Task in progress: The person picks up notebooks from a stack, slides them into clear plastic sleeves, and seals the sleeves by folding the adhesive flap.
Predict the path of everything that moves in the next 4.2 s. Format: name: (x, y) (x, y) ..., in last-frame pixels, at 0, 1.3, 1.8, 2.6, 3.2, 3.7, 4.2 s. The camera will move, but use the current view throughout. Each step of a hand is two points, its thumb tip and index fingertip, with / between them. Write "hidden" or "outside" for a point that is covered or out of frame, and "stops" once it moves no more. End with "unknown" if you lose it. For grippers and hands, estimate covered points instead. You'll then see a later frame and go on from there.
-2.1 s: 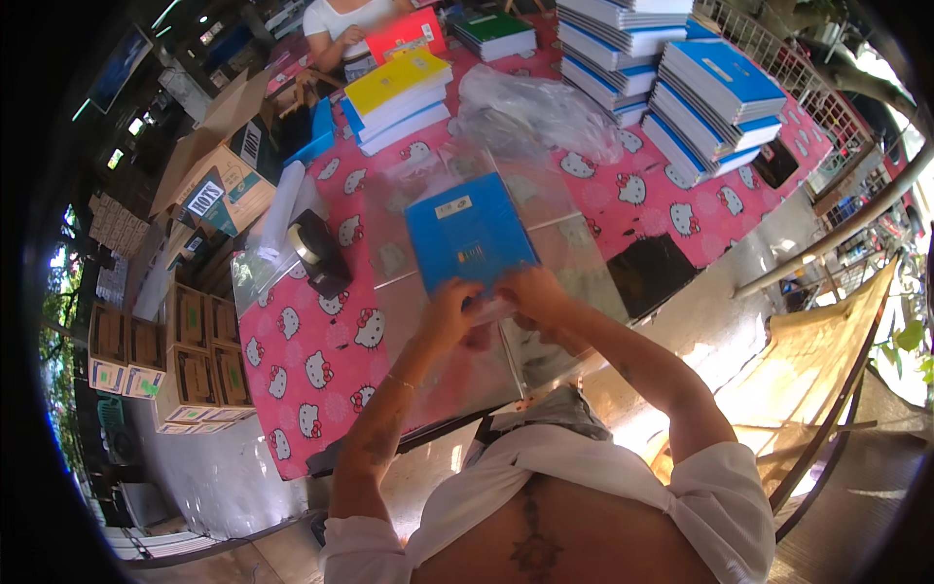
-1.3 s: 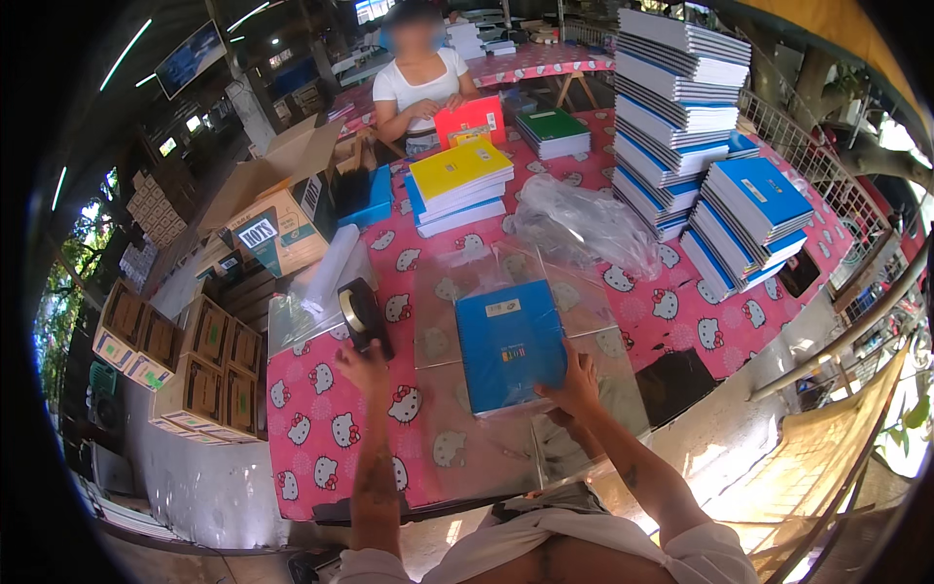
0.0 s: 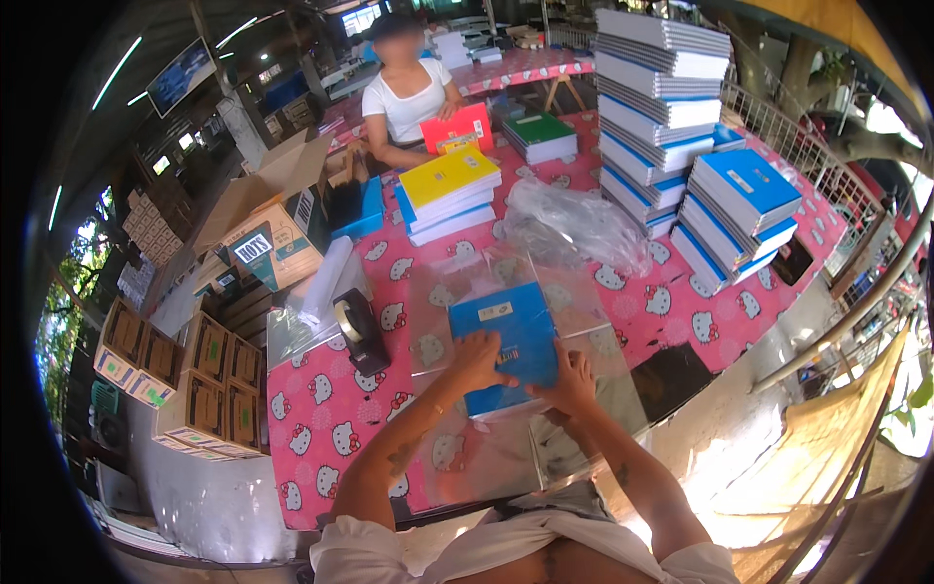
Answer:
notebook bundle with blue and purple covers: (505, 345) (443, 379) (475, 378) (432, 409) (458, 398) (447, 398) (458, 400)
clear plastic wrapping sheet: (504, 336) (441, 368) (469, 360) (429, 376) (456, 367) stops
left hand: (513, 385)/(497, 345) (465, 426)/(410, 423) (358, 373)/(350, 343) (349, 361)/(349, 349) (373, 344)/(381, 335) (417, 344)/(419, 334) (443, 396)/(443, 320)
right hand: (528, 392)/(559, 339) (485, 344)/(469, 306) (540, 372)/(574, 273) (376, 401)/(379, 358) (546, 383)/(554, 312) (518, 436)/(474, 388) (492, 374)/(474, 321)

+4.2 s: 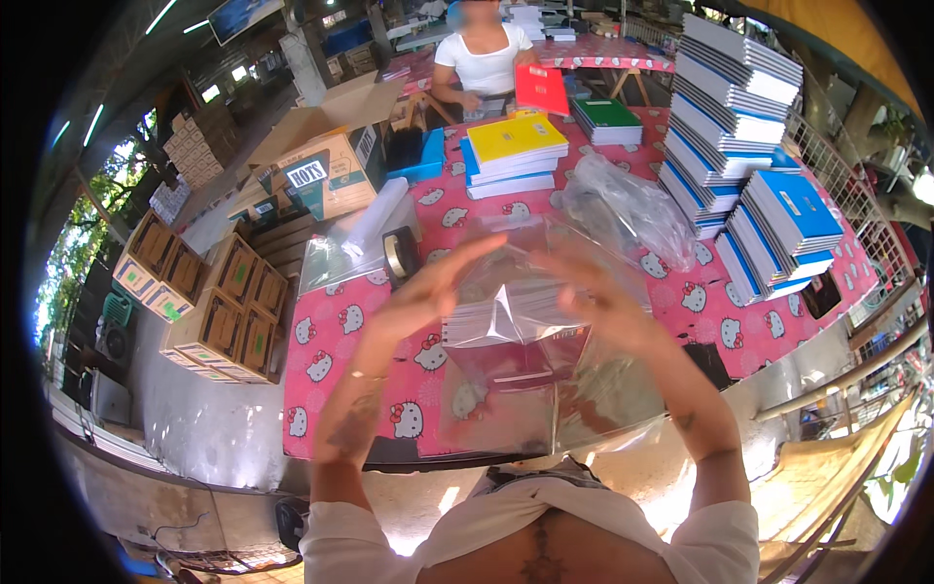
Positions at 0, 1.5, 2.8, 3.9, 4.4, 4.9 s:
notebook bundle with blue and purple covers: (514, 333) (515, 341) (504, 329) (511, 325) (509, 372) (525, 396)
clear plastic wrapping sheet: (514, 307) (513, 320) (502, 315) (514, 312) (508, 371) (524, 395)
left hand: (499, 327)/(513, 255) (479, 340)/(480, 311) (394, 281)/(393, 282) (504, 307)/(510, 304) (399, 302)/(401, 304) (510, 395)/(504, 388)
right hand: (543, 320)/(535, 267) (544, 332)/(549, 316) (539, 296)/(537, 275) (541, 304)/(540, 266) (534, 412)/(531, 364) (545, 448)/(537, 430)

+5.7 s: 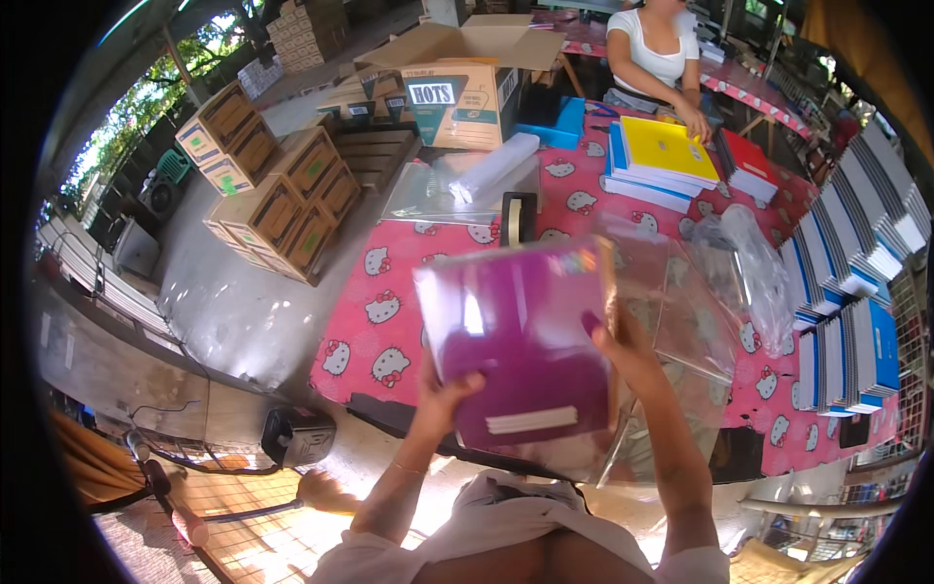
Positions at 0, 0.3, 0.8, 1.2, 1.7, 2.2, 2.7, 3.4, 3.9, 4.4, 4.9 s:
notebook bundle with blue and purple covers: (521, 343) (387, 277) (399, 239) (415, 244) stops
stack of blue spiral notebooks: (871, 347) (871, 347) (871, 347) (862, 338) (880, 321) (704, 417) (663, 418) (679, 355) (648, 340) (647, 338) (654, 342)
clear plastic wrapping sheet: (521, 343) (387, 277) (399, 239) (415, 244) stops
clear plastic wrapping sheet: (657, 343) (657, 343) (657, 343) (657, 343) (657, 343) (657, 343) (657, 343) (657, 343) (657, 343) (657, 343) (677, 391)
left hand: (486, 387)/(472, 346) (368, 288)/(359, 296) (377, 235)/(370, 260) (837, 329)/(826, 297) (833, 318)/(821, 281) (634, 423)/(642, 360) (638, 423)/(647, 332) (652, 341)/(628, 307) (623, 321)/(586, 320) (592, 326)/(567, 316) (535, 436)/(538, 429)
right hand: (599, 349)/(606, 307) (646, 369)/(650, 345) (801, 440)/(806, 432) (890, 377)/(877, 376) (909, 336)/(924, 339) (744, 448)/(787, 387) (663, 440)/(704, 394) (734, 415)/(721, 369) (692, 365)/(685, 359) (695, 372)/(689, 371) (645, 471)/(651, 461)

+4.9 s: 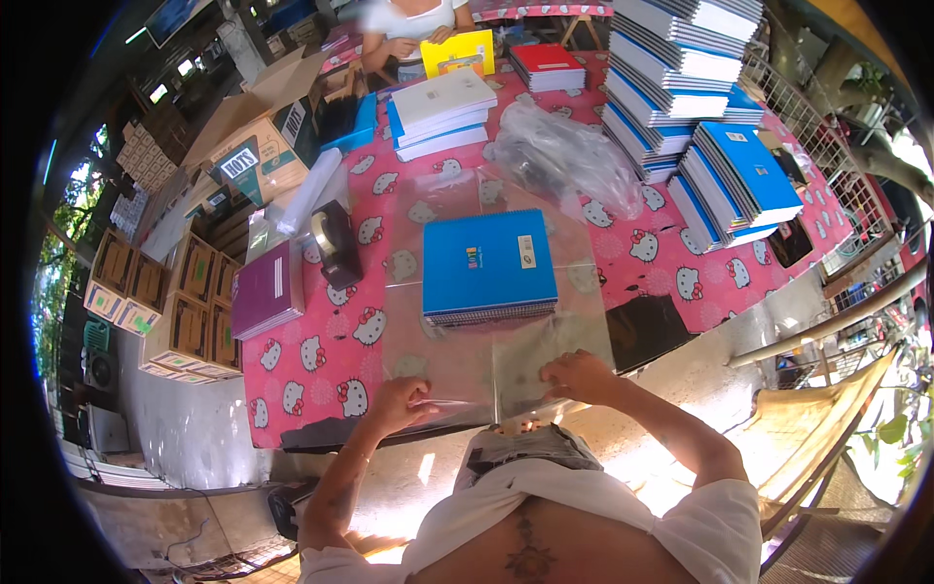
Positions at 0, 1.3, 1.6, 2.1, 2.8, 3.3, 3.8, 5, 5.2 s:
clear plastic wrapping sheet: (493, 299) (494, 264) (489, 256) (485, 256) (503, 252) (485, 259) (480, 258) stops
left hand: (426, 399)/(427, 392) (480, 190)/(480, 181) (477, 181)/(478, 173) (491, 265)/(492, 255) (491, 275)/(496, 257) (491, 273)/(494, 258) (504, 284)/(499, 260) (332, 280)/(334, 282) (330, 288)/(329, 296)
right hand: (550, 388)/(551, 376) (463, 338)/(467, 301) (465, 340)/(466, 303) (467, 334)/(467, 295) (591, 215)/(595, 213) (489, 330)/(493, 279) (512, 319)/(512, 274) stops

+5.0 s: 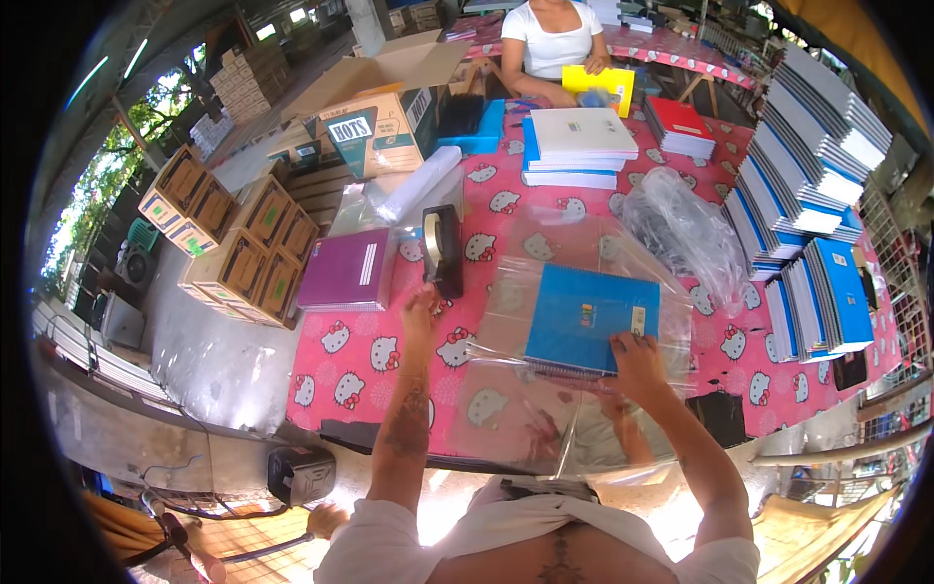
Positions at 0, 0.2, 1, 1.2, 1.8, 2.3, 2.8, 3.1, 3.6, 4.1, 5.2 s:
stack of blue spiral notebooks: (593, 320) (592, 321) (581, 321) (586, 320) (566, 339) (575, 340) stops
clear plastic wrapping sheet: (587, 320) (587, 321) (588, 321) (593, 320) (569, 339) (573, 355) (572, 366) stops
left hand: (429, 288)/(429, 290) (423, 295)/(419, 301) (588, 341)/(562, 338) (590, 368)/(578, 379) (527, 367)/(517, 343) (539, 403)/(518, 362) (533, 470)/(533, 424) (531, 465)/(530, 421) (540, 451)/(540, 419) (521, 406)/(527, 413) (520, 404)/(504, 384)
right hand: (603, 384)/(613, 341) (604, 382)/(615, 341) (598, 352)/(604, 322) (604, 286)/(605, 269) (606, 377)/(614, 363) (616, 392)/(634, 367) (594, 470)/(610, 422) (607, 457)/(618, 428) (584, 449)/(591, 419) (595, 449)/(605, 425) (618, 408)/(629, 394)

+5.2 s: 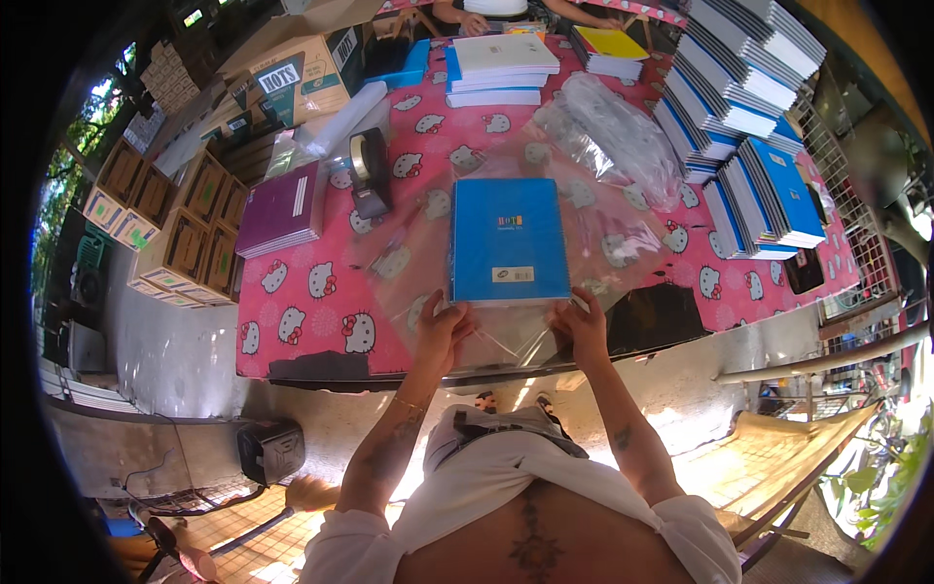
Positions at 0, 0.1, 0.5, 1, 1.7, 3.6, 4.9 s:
clear plastic wrapping sheet: (508, 260) (509, 261) (509, 260) (512, 256) (513, 230) (509, 239) (511, 238)
left hand: (461, 305)/(444, 293) (462, 306)/(444, 293) (462, 311)/(446, 289) (498, 337)/(505, 316) (506, 288)/(507, 279) (458, 201)/(446, 183) (481, 254)/(455, 227)
right hand: (563, 302)/(573, 291) (563, 304)/(573, 291) (559, 312)/(570, 294) (538, 332)/(536, 312) (512, 297)/(516, 290) (524, 294)/(557, 249) (529, 280)/(566, 238)

